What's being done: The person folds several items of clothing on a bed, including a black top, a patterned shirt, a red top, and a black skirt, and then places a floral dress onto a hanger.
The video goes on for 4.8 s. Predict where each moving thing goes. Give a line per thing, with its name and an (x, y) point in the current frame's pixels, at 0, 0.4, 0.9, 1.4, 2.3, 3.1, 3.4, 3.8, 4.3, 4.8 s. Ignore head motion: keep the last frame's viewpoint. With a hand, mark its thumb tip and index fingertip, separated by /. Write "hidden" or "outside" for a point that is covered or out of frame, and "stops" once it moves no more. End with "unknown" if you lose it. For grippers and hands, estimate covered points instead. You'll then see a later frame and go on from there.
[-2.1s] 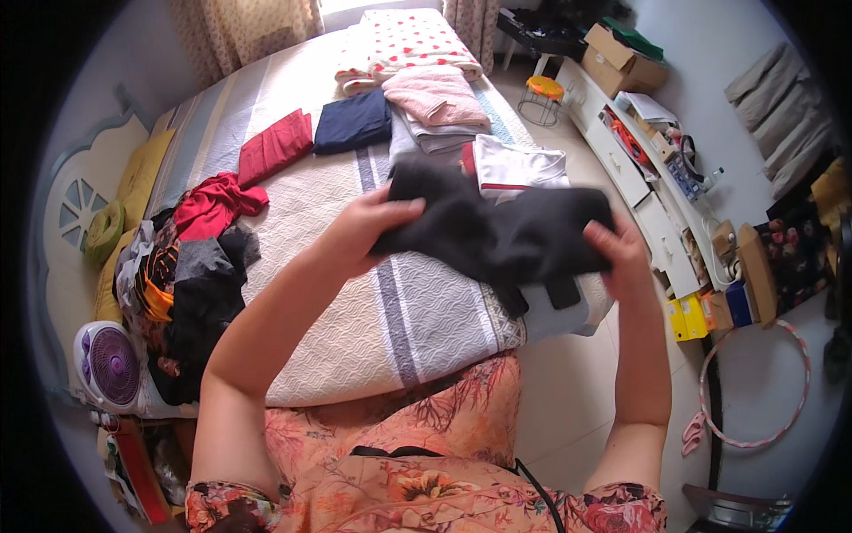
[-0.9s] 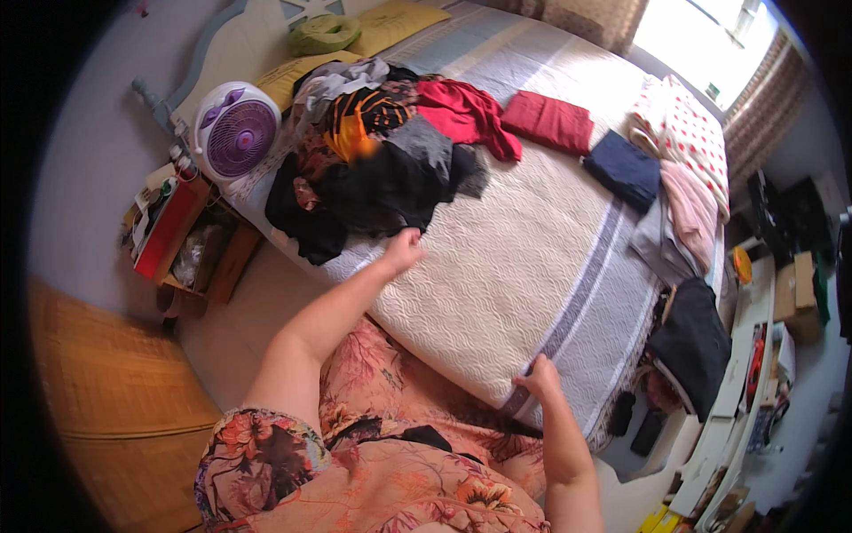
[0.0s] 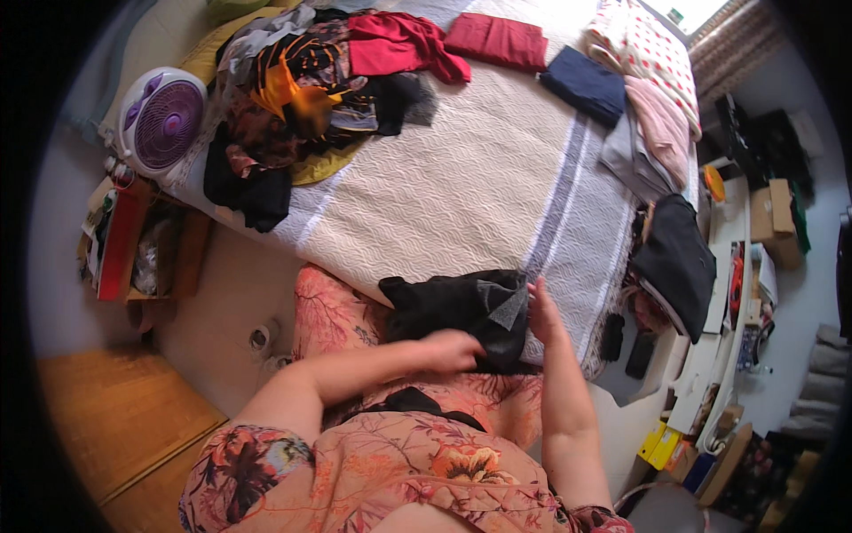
black and grey shorts: (459, 313) (500, 347) (588, 279) (508, 299) (524, 236) (503, 321) (556, 277) (608, 185) (560, 208) (616, 217)
left hand: (472, 363)/(481, 353) (425, 321)/(427, 300) (392, 228)/(411, 230) (438, 368)/(457, 339) (502, 252)/(501, 242) (418, 297)/(423, 279) (413, 105)/(422, 93) (410, 12)/(418, 9) (488, 34)/(486, 32) outside
right hand: (535, 280)/(519, 287) (553, 320)/(547, 305) (662, 323)/(665, 310) (574, 327)/(569, 316) (559, 257)/(596, 240) (578, 297)/(574, 291) (703, 254)/(696, 219) (747, 247)/(751, 206) (720, 196)/(736, 189) (763, 247)/(754, 224)

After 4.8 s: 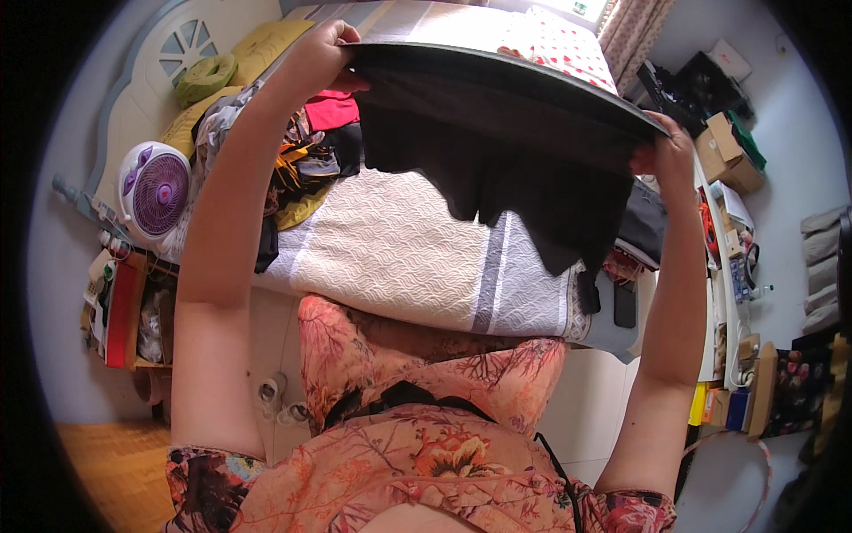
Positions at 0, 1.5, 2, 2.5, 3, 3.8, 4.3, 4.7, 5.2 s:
black and grey shorts: (499, 147) (437, 233) (430, 239) (436, 268) (434, 249) (435, 293) (441, 254) (505, 52) (503, 93)
left hand: (358, 52)/(359, 47) (392, 260)/(395, 267) (403, 275)/(402, 278) (409, 306)/(417, 309) (373, 218)/(390, 223) (396, 304)/(395, 303) (395, 232)/(400, 238) (442, 51)/(437, 53) (372, 229)/(373, 225)
right hand: (656, 130)/(640, 119) (464, 209)/(474, 190) (465, 274)/(476, 260) (472, 314)/(474, 313) (496, 240)/(498, 234) (475, 308)/(474, 307) (491, 248)/(489, 249) (561, 76)/(555, 79) (479, 248)/(482, 241)

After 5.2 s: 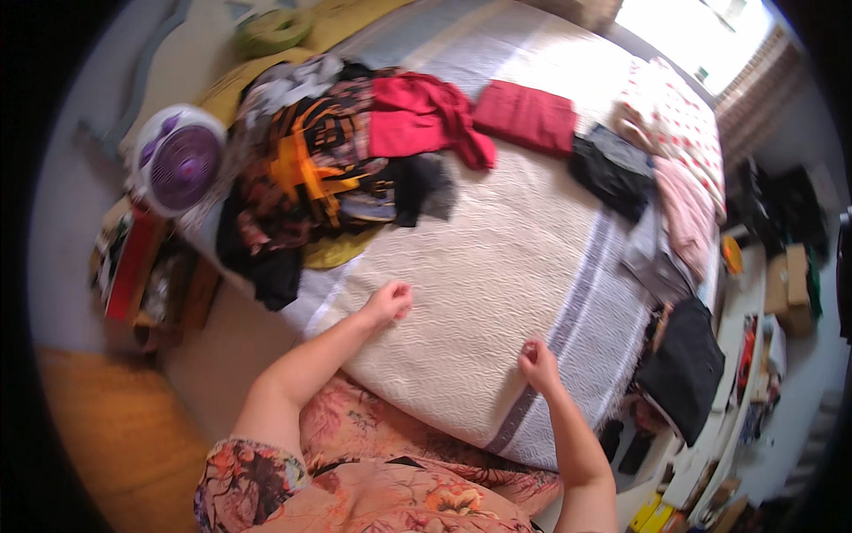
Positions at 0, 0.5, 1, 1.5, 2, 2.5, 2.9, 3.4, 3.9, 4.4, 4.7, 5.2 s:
black and orange striped dress: (317, 163) (316, 167) (448, 374) (467, 423) (471, 431) (503, 391) (552, 455) (679, 372) (714, 449) (740, 269) (695, 452) (487, 383)
left hand: (411, 299)/(412, 291) (329, 206)/(326, 201) (464, 477)/(471, 463) (509, 469)/(520, 440) (512, 471)/(527, 458) (434, 279)/(433, 270) (395, 276)/(423, 273) unknown
right hand: (522, 355)/(527, 346) (497, 379)/(516, 367) (498, 402)/(495, 391) (504, 469)/(505, 450) (489, 425)/(516, 384) (665, 389)/(661, 378) (711, 461)/(709, 450) unknown

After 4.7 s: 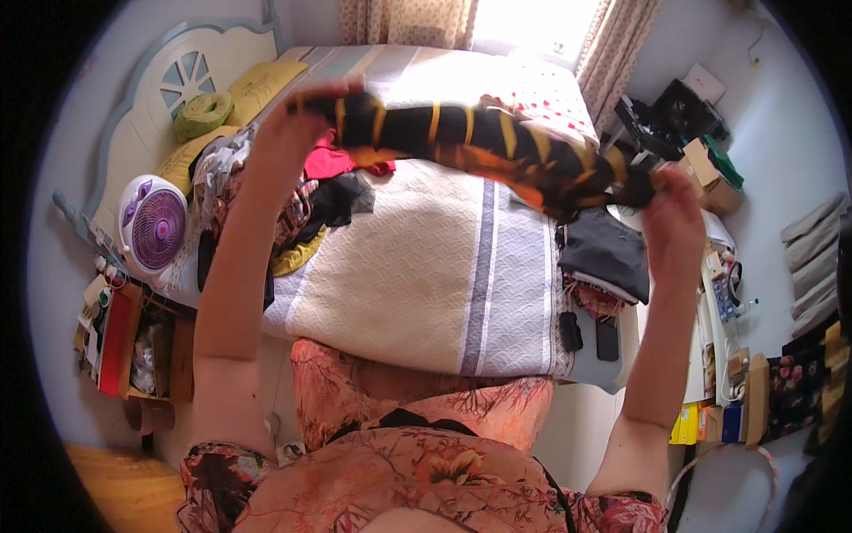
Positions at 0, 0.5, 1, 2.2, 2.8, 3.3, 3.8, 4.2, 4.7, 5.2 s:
black and orange striped dress: (486, 149) (429, 297) (440, 282) (430, 286) (430, 294) (428, 305) (429, 299) (429, 301) (448, 318) (412, 322)
left hand: (321, 106)/(336, 83) (353, 380)/(357, 380) (377, 252)/(378, 251) (348, 335)/(349, 337) (342, 340)/(341, 344) (342, 359)/(339, 364) (337, 267)/(339, 273) (357, 304)/(353, 308) (382, 321)/(385, 324) (377, 321)/(381, 325)
right hand: (656, 194)/(664, 168) (514, 404)/(504, 395) (531, 266)/(529, 265) (512, 337)/(513, 336) (517, 349)/(515, 352) (522, 357)/(520, 363) (538, 286)/(531, 288) (506, 315)/(512, 316) (514, 304)/(519, 299) (452, 332)/(462, 321)

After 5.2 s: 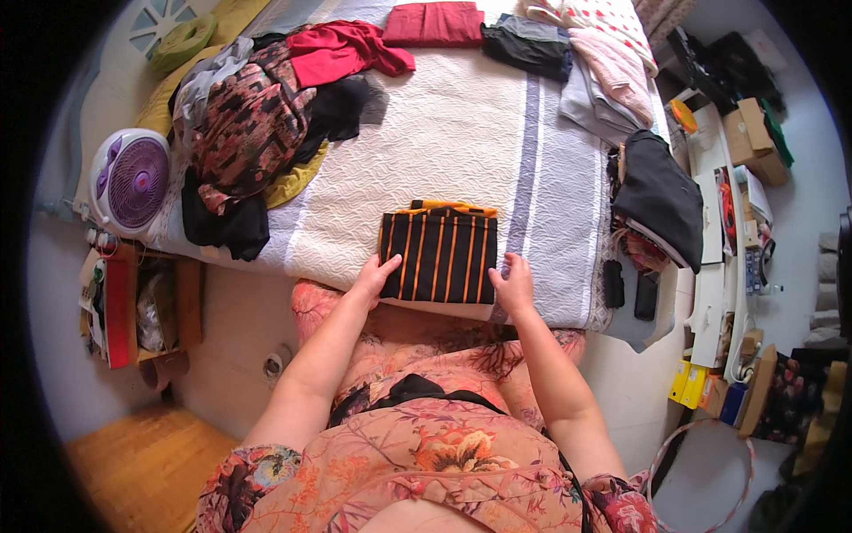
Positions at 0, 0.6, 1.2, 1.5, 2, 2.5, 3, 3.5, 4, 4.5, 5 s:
black and orange striped dress: (438, 253) (469, 314) (684, 156) (668, 191) stops
red short-sleeved top: (343, 51) (343, 51) (343, 51) (343, 51) (343, 51) (343, 51) (343, 51) (337, 49) (465, 217) (451, 230) (389, 256)
left hand: (397, 254)/(402, 256) (430, 310)/(437, 310) (439, 238)/(446, 236) (407, 299)/(410, 298) (407, 262)/(407, 256) (262, 174)/(261, 167) (329, 100)/(311, 86) (343, 86)/(334, 81) (450, 347)/(448, 360) (437, 236)/(428, 235) (283, 259)/(283, 256)
right hand: (485, 269)/(497, 256) (512, 306)/(496, 296) (680, 198)/(682, 192) (637, 238)/(650, 237) (516, 268)/(528, 250) (497, 279)/(516, 256) (494, 283)/(514, 259) (493, 282)/(512, 259) (510, 248)/(511, 251) (464, 302)/(459, 292) (476, 257)/(488, 243)

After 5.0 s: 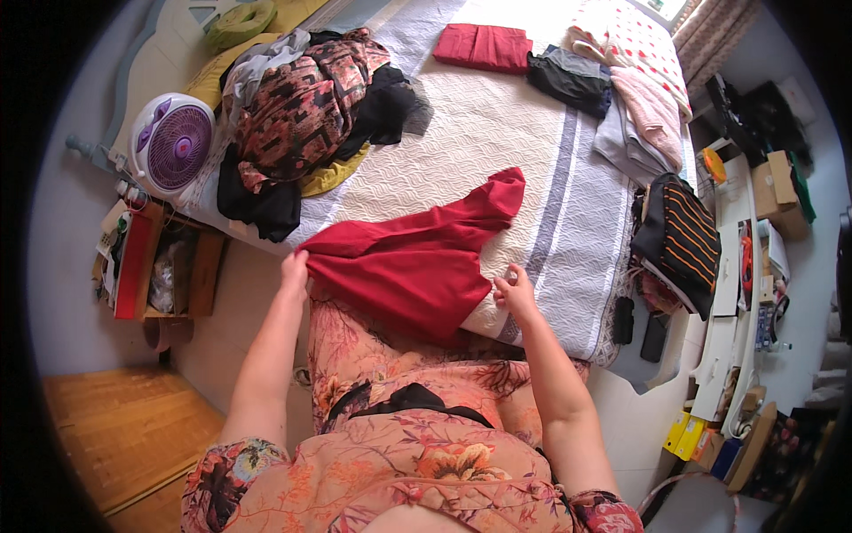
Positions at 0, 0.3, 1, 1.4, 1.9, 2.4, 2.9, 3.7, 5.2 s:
red short-sleeved top: (413, 264) (413, 258) (435, 266) (495, 232) (500, 264) (505, 123) (518, 120) outside (490, 210)
left hand: (310, 247)/(311, 244) (379, 226)/(368, 200) (369, 258)/(371, 248) (363, 126)/(373, 115) (352, 211)/(368, 189) outside outside unknown
right hand: (496, 278)/(510, 266) (496, 250)/(512, 228) (546, 184)/(549, 180) (657, 177)/(657, 170) (693, 234)/(691, 221) (734, 215)/(751, 184) (809, 200)/(805, 197) unknown

